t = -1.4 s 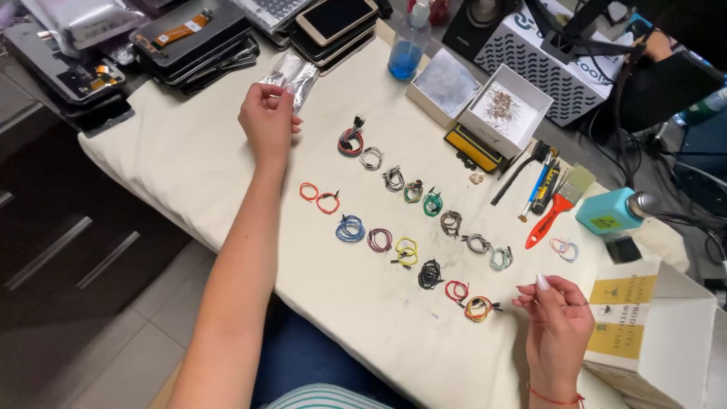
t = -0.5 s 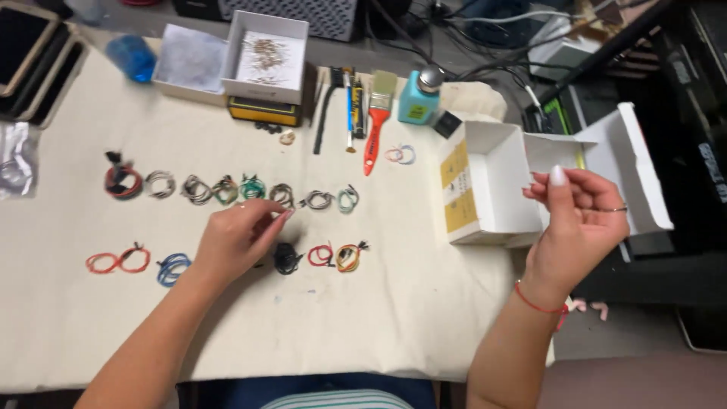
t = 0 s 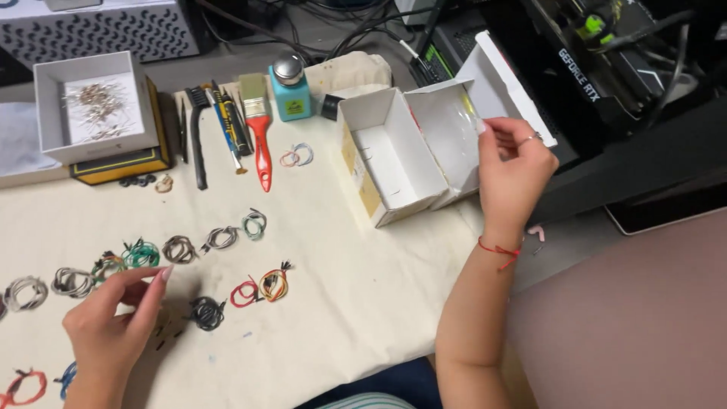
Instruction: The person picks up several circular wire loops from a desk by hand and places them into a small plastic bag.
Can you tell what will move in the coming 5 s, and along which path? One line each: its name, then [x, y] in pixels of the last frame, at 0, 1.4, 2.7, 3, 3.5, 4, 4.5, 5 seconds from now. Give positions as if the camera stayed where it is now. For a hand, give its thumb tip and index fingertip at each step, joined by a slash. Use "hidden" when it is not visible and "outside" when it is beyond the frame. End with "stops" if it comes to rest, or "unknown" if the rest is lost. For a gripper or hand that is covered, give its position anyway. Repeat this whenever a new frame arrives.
clear plastic bag: hidden [465, 142] [260, 267] [255, 294] [233, 291] [232, 283] [239, 275] [232, 277]
left hand: [162, 275]/[156, 274] [153, 271]/[146, 274] [237, 322]/[188, 271] [237, 331]/[202, 280] [175, 315]/[176, 316] [110, 270]/[175, 309] [156, 305]/[154, 303] [134, 344]/[126, 310]
right hand: [486, 128]/[484, 123] [501, 136]/[494, 130] [294, 234]/[299, 232] [272, 256]/[286, 252] [292, 216]/[292, 227] [290, 220]/[289, 227] [297, 213]/[306, 209] [304, 205]/[314, 200]

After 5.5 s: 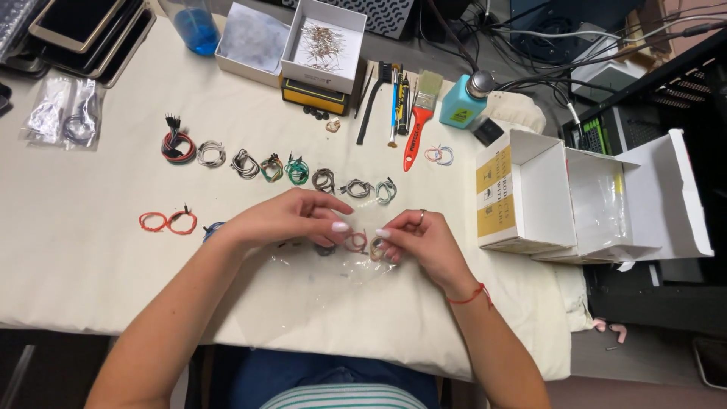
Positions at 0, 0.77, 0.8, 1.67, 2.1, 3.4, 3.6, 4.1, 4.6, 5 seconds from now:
clear plastic bag: [318, 273] [303, 279] [303, 280] [306, 280] [307, 281] [304, 288] [305, 288] [309, 293] [307, 305] [307, 305]
left hand: [343, 232]/[352, 216] [351, 229]/[357, 206] [351, 229]/[357, 206] [350, 225]/[356, 204] [350, 226]/[355, 204] [360, 242]/[341, 237] [368, 251]/[354, 242] [363, 246]/[342, 246] [352, 250]/[351, 248] [349, 253]/[353, 251]
right hand: [381, 236]/[382, 235] [372, 242]/[381, 232] [372, 242]/[382, 234] [373, 241]/[378, 226] [370, 245]/[375, 238] [364, 255]/[360, 253] [365, 251]/[359, 248] [369, 236]/[369, 242] [401, 223]/[399, 215] [386, 247]/[391, 238]

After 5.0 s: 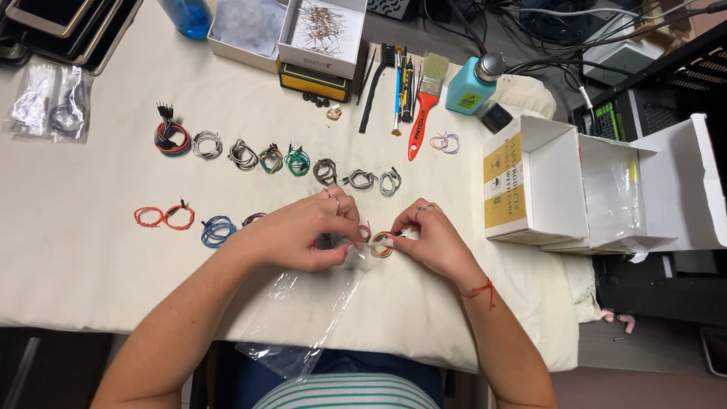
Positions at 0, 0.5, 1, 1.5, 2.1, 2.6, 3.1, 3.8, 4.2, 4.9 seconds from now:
clear plastic bag: [309, 304] [309, 305] [312, 306] [312, 306] [311, 307] [313, 307] [315, 305] [340, 279] [360, 250] [379, 224]
orange and yellow wire loop: [382, 243] [394, 232] [375, 220] [366, 225] [365, 238] [365, 246] [362, 259] [343, 276] [340, 276] [347, 262]
left hand: [352, 250]/[356, 248] [350, 248]/[361, 249] [349, 252]/[362, 256] [351, 252]/[360, 253] [353, 256]/[352, 253] [358, 251]/[351, 251] [361, 244]/[354, 246] [366, 242]/[370, 177] [365, 247]/[375, 213] [360, 238]/[372, 212]
right hand: [389, 241]/[394, 232] [402, 235]/[408, 230] [387, 225]/[398, 213] [376, 229]/[383, 219] [373, 233]/[370, 228] [371, 248]/[358, 230] [373, 237]/[364, 236] [392, 232]/[405, 225] [422, 214]/[451, 200] [446, 190]/[490, 166]

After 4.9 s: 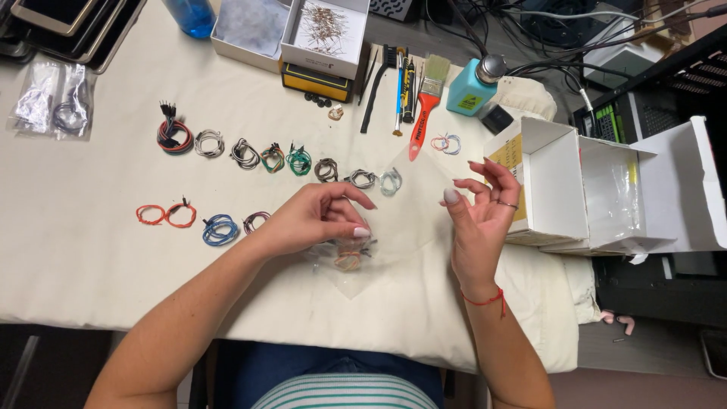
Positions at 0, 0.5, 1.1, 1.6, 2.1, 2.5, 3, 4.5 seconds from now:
clear plastic bag: [381, 222] [376, 201] [356, 206] [383, 203] [387, 207] [394, 206] [401, 205] [387, 197]
orange and yellow wire loop: [349, 258] [354, 236] [366, 234] [375, 224] [373, 223] [370, 212] [368, 212] [365, 224]
left hand: [362, 236]/[374, 210] [356, 210]/[351, 192] [328, 167]/[334, 173] [368, 230]/[374, 211] [367, 240]/[377, 203] [366, 231]/[371, 193] [361, 222]/[363, 201] [367, 211]/[371, 207]
right hand: [448, 188]/[491, 165] [417, 215]/[419, 192] [384, 229]/[391, 224] [402, 216]/[412, 212] [391, 226]/[399, 214] [388, 226]/[396, 220] [403, 217]/[408, 216] [383, 230]/[383, 229]

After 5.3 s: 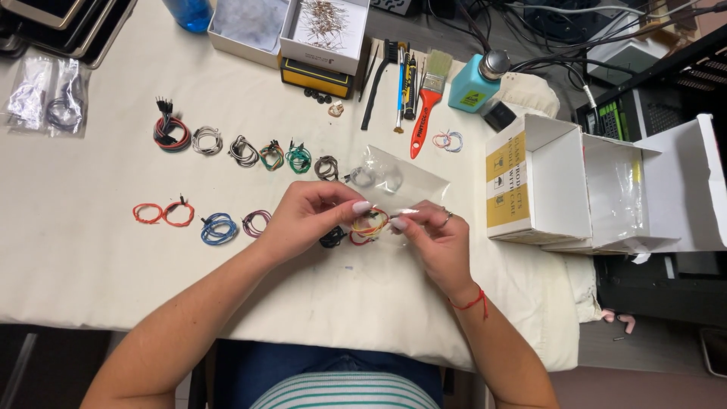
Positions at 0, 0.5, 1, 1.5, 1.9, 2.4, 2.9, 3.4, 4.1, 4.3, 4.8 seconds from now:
clear plastic bag: [392, 195] [387, 190] [395, 233] [387, 255] [375, 257] [368, 257] [373, 253] [375, 244] [377, 235] [383, 236] [377, 226]
orange and yellow wire loop: [368, 222] [381, 217] [386, 267] [389, 231] [375, 222] [372, 216] [373, 212] [383, 206] [390, 210] [391, 214] [383, 206]
left hand: [364, 206]/[368, 206] [361, 211]/[354, 208] [362, 272]/[360, 264] [368, 236]/[351, 227] [379, 245]/[376, 195] [377, 238]/[379, 213] [375, 225]/[382, 215] [365, 196]/[385, 201] [359, 206]/[379, 195] [349, 202]/[376, 201] [366, 214]/[366, 197]
right hand: [395, 221]/[395, 219] [424, 212]/[425, 209] [432, 278]/[435, 265] [440, 229]/[441, 228] [424, 217]/[420, 217] [408, 220]/[416, 213] [398, 225]/[422, 185] [406, 218]/[417, 220] [422, 218]/[423, 214] [430, 217]/[424, 216] [435, 211]/[430, 198]

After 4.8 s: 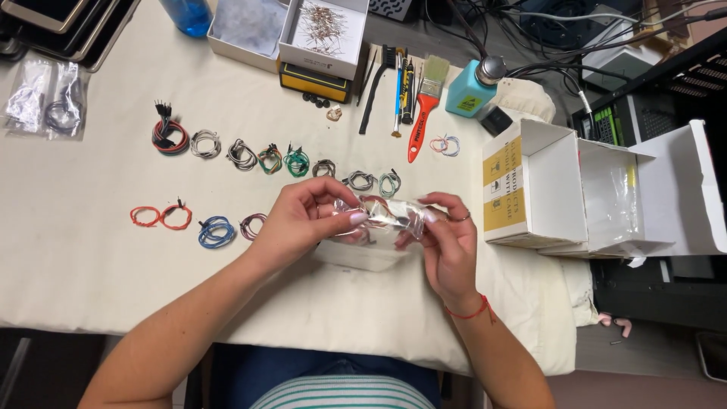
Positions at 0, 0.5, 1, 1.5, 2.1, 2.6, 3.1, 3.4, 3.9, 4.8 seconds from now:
clear plastic bag: [373, 231] [369, 221] [370, 216] [369, 223] [368, 223] [365, 234] [372, 228] [368, 236] [366, 228] [379, 217]
left hand: [361, 219]/[361, 202] [357, 213]/[355, 200] [347, 206]/[352, 197] [345, 210]/[353, 205] [358, 217]/[356, 163] [361, 226]/[365, 207] [350, 211]/[368, 205] [337, 199]/[368, 202] [363, 226]/[363, 200] [361, 224]/[368, 204]
right hand: [430, 216]/[425, 203] [415, 215]/[422, 216] [409, 231]/[415, 232] [402, 230]/[422, 184] [395, 228]/[408, 211] [395, 231]/[401, 212] [404, 226]/[403, 217] [406, 227]/[404, 220] [394, 239]/[399, 214] [404, 222]/[406, 207]

